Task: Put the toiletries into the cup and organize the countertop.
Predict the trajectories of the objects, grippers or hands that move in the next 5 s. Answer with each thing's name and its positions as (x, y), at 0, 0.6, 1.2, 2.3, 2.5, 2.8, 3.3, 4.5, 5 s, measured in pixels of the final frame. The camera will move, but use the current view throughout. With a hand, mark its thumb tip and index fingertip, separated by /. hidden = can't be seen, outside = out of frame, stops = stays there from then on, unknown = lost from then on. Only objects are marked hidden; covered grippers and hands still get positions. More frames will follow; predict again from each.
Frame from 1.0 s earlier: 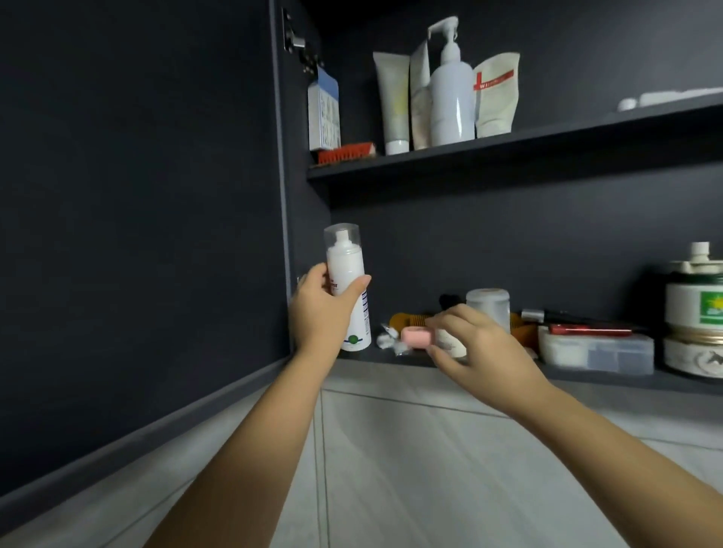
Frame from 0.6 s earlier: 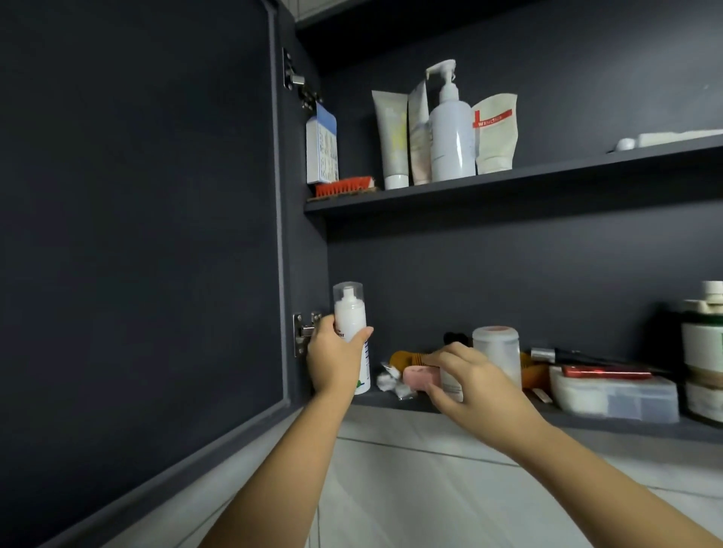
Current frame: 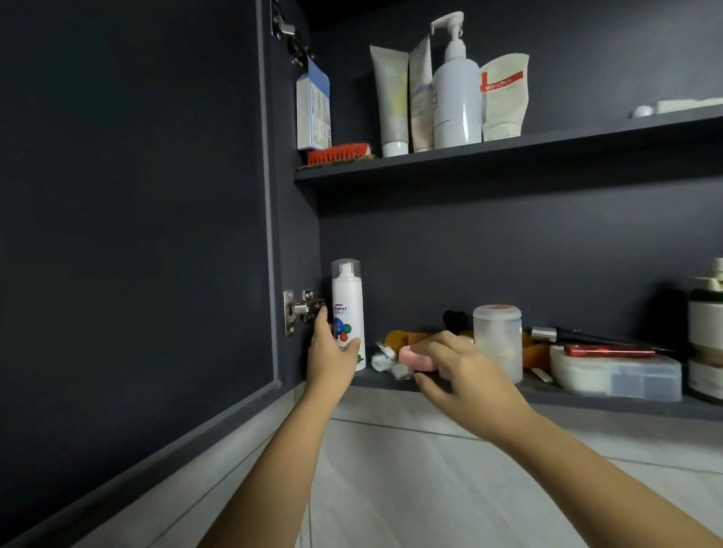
left hand: (354, 341)/(325, 305) (354, 349)/(330, 329) outside outside outside outside outside outside outside
right hand: (414, 366)/(405, 340) (405, 374)/(396, 345) outside outside outside outside outside outside outside

